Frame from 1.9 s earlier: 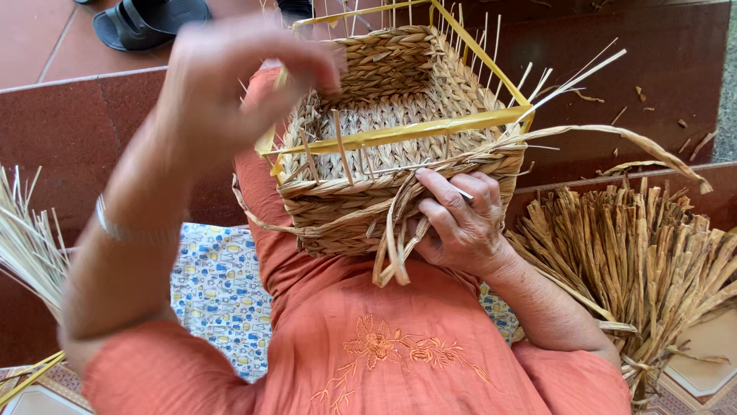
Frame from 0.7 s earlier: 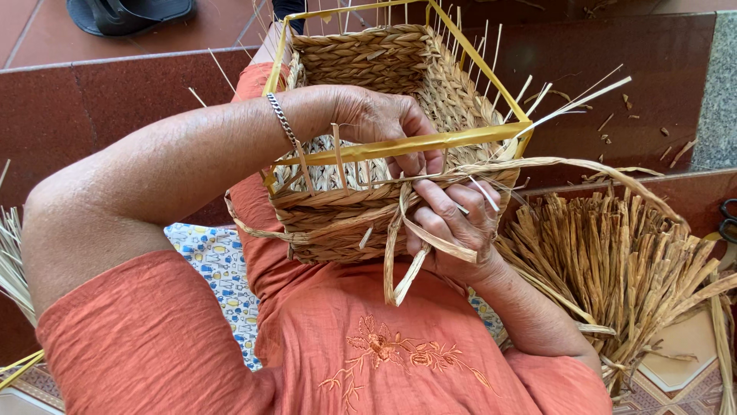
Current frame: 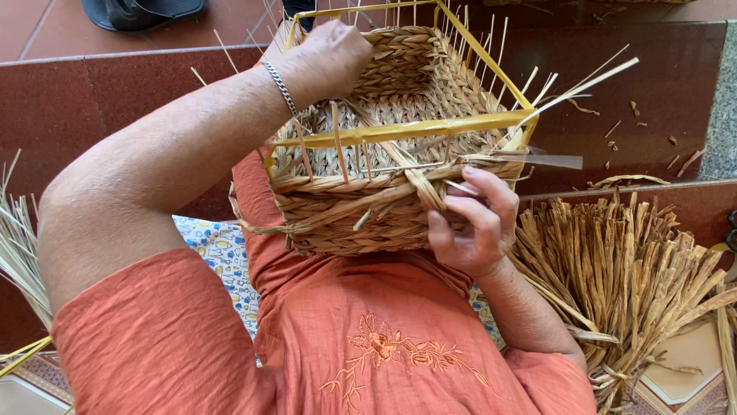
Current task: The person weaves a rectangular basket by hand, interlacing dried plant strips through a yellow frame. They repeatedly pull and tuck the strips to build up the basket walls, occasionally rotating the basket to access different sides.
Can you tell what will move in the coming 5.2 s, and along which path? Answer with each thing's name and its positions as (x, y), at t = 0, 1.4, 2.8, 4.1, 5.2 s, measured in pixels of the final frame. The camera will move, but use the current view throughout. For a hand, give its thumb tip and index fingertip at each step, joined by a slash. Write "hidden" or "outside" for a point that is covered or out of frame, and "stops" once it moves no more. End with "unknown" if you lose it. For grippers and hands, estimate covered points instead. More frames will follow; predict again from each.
rectangular woven basket with yellow frame: (394, 129) (389, 141) (390, 146) (384, 146) (387, 156)
left hand: (347, 84)/(345, 75) (363, 155)/(364, 149) (333, 142)/(339, 129) (322, 168)/(321, 167) (383, 98)/(365, 87)
right hand: (434, 208)/(455, 198) (434, 182)/(461, 174) (419, 167)/(429, 147) (377, 163)/(373, 160) (389, 176)/(387, 146)

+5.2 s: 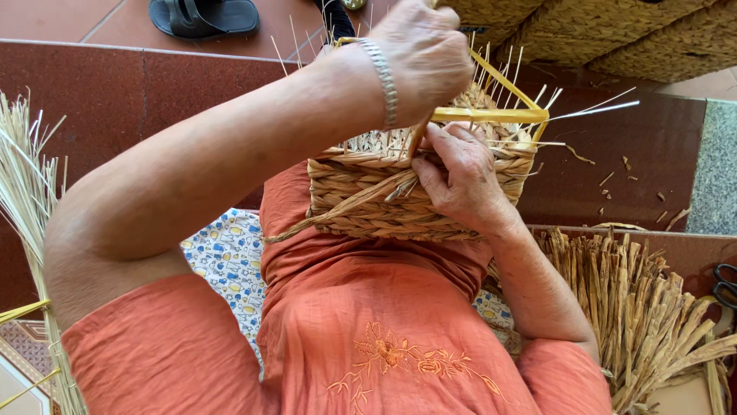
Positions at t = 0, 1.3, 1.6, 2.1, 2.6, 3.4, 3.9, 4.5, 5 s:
rectangular woven basket with yellow frame: (420, 144) (419, 133) (423, 136) (425, 135) (428, 135) (426, 133) (426, 133) (413, 135) (424, 129)
left hand: (423, 95)/(410, 82) (336, 232)/(336, 197) (372, 239)/(365, 218) (363, 172)/(360, 166) (408, 129)/(398, 132) (378, 170)/(384, 141) (367, 188)/(366, 159) (319, 133)/(323, 108) (405, 113)/(398, 111)
right hand: (419, 162)/(422, 134) (431, 174)/(414, 146) (427, 166)/(414, 150) (416, 151)/(413, 138) (427, 155)/(425, 138) (412, 173)/(403, 155) (406, 137)/(433, 98) (387, 159)/(385, 143) (401, 154)/(396, 139)

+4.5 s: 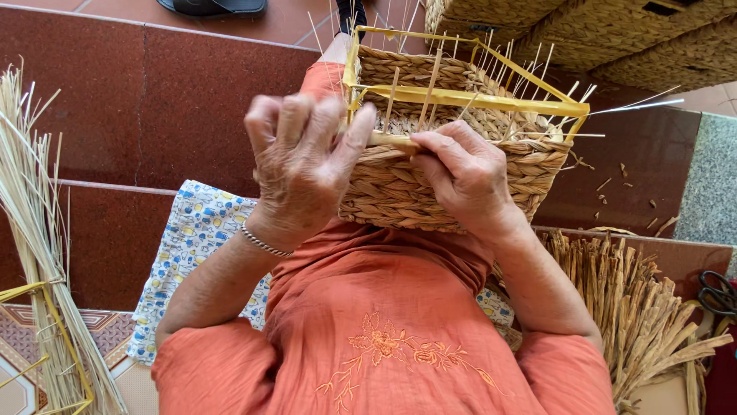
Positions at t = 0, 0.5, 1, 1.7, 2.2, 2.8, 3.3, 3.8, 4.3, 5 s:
left hand: (357, 125)/(366, 100) (434, 110)/(425, 107) (415, 200)/(411, 180) (343, 154)/(346, 132) (357, 165)/(363, 138) (405, 121)/(389, 121) (363, 133)/(347, 106) (342, 120)/(334, 126) stops
right hand: (418, 155)/(419, 138) (431, 150)/(430, 135) (413, 143)/(414, 137) (421, 125)/(441, 110) (399, 157)/(396, 130) (416, 129)/(414, 121) (393, 147)/(395, 131) (459, 179)/(464, 170) (543, 251)/(542, 248) (561, 221)/(565, 225)

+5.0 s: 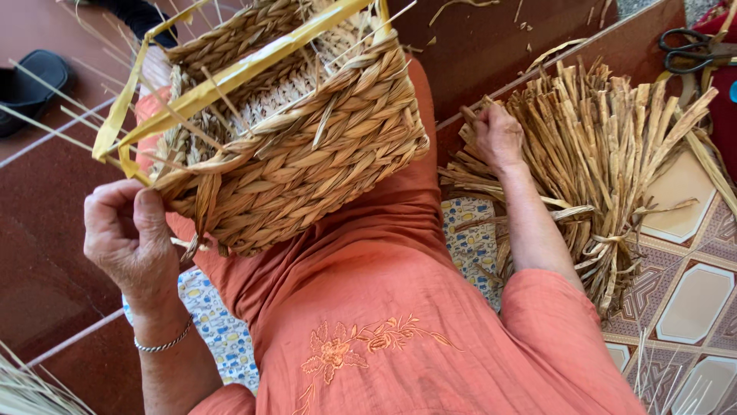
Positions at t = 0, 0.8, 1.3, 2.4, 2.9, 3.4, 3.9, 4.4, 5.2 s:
rectangular woven basket with yellow frame: (276, 121) (242, 121) (209, 140) (219, 133) (172, 165) (204, 139) (213, 134) (206, 138) (198, 146)
dried brown plant strip: (474, 113) (215, 254) outside (124, 217) (49, 185) (78, 166) (168, 252) (238, 128) (48, 245)
left hand: (147, 190)/(145, 194) (219, 264)/(194, 245) outside (214, 234)/(199, 229) (114, 211)/(86, 202) (153, 149)/(158, 139) (174, 161)/(180, 138) (157, 188)/(126, 155) (136, 231)/(148, 204)
right hand: (470, 101)/(474, 103) (231, 260)/(220, 246) (193, 177)/(178, 165) (188, 150)/(151, 149) (162, 168)/(141, 150) (165, 168)/(138, 155) (151, 225)/(159, 169) (187, 174)/(170, 166) (172, 173)/(162, 170)

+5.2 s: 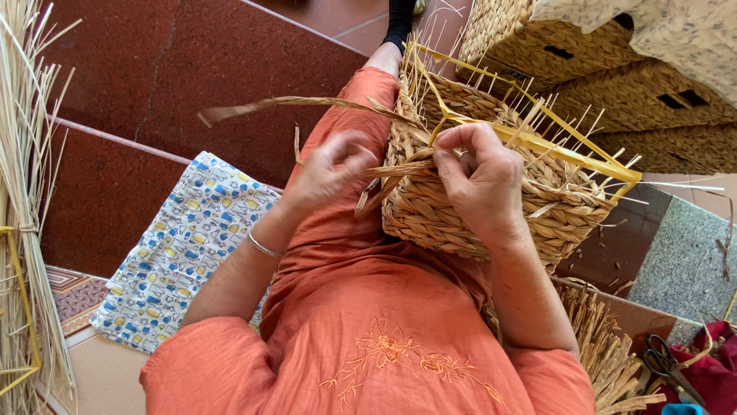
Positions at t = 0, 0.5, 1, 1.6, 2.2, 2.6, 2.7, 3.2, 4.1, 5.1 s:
rectangular woven basket with yellow frame: (497, 159) (501, 162) (520, 168) (493, 136) (471, 114) (488, 111) (494, 114) stops
dried brown plant strip: (317, 101) (343, 114) (411, 97) (509, 167) (503, 162) (528, 161) (524, 156) (560, 111) (531, 152) (513, 137)
left hand: (367, 150)/(366, 136) (402, 121)/(395, 111) (358, 137)/(360, 129) (414, 64)/(379, 17) (389, 86)/(356, 25) (491, 188)/(505, 178) (509, 194)/(526, 175) (541, 152)/(575, 106) (543, 176)/(544, 151) (506, 174)/(492, 163)
right hand: (442, 148)/(444, 143) (442, 147)/(452, 146) (487, 115)/(506, 126) (641, 142)/(674, 148) (566, 156)/(567, 147) (573, 151)/(580, 142) (577, 150)/(584, 144) (575, 152)/(582, 145) (570, 141)/(572, 141) (578, 123)/(609, 119)

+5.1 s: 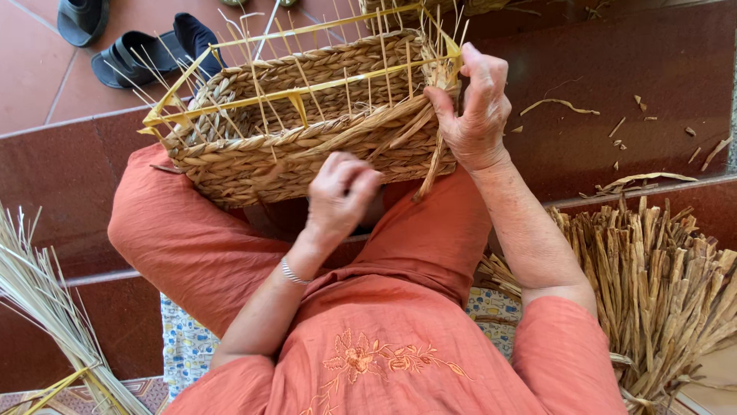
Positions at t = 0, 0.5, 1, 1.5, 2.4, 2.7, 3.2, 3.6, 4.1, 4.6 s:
left hand: (376, 167)/(366, 156) (388, 131)/(384, 125) (403, 113)/(406, 68) (417, 146)/(418, 135) (376, 156)/(372, 147) (334, 103)/(340, 94) (400, 65)/(395, 39) (378, 137)/(377, 121) (335, 111)/(326, 114) (337, 111)/(327, 114)
right hand: (421, 67)/(445, 44) (436, 109)/(419, 90) (432, 99)/(425, 87) (418, 93)/(413, 82) (402, 82)/(392, 75) (405, 107)/(399, 93) (413, 94)/(409, 89) (400, 96)/(395, 93) (431, 91)/(423, 85) (565, 221)/(576, 216)

